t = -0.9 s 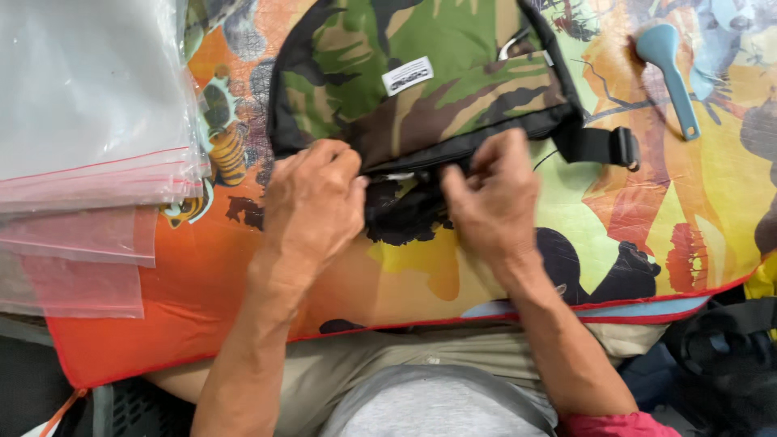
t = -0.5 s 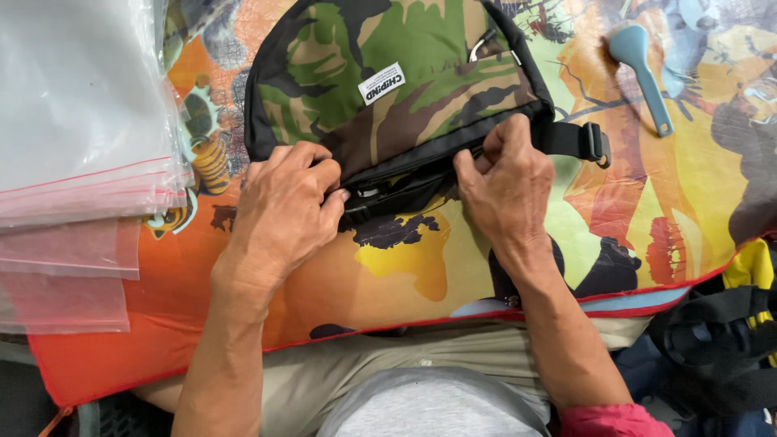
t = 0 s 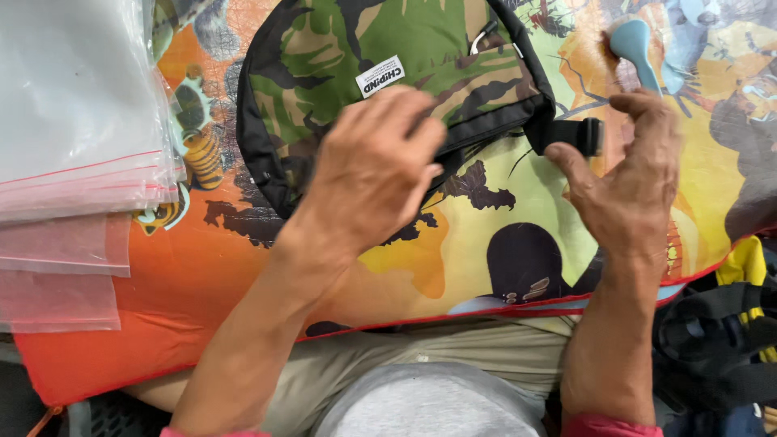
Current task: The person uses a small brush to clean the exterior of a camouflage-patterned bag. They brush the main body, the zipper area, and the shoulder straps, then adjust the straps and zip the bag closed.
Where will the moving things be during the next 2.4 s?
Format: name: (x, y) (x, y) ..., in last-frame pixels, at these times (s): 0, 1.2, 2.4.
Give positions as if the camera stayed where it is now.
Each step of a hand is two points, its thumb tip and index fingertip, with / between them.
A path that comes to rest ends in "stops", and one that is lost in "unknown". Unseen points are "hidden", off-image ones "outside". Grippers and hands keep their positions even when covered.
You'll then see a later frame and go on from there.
left hand: (432, 170)/(426, 134) (469, 99)/(458, 99) (489, 141)/(485, 103)
right hand: (551, 142)/(613, 105) (509, 155)/(548, 134) (523, 96)/(530, 76)

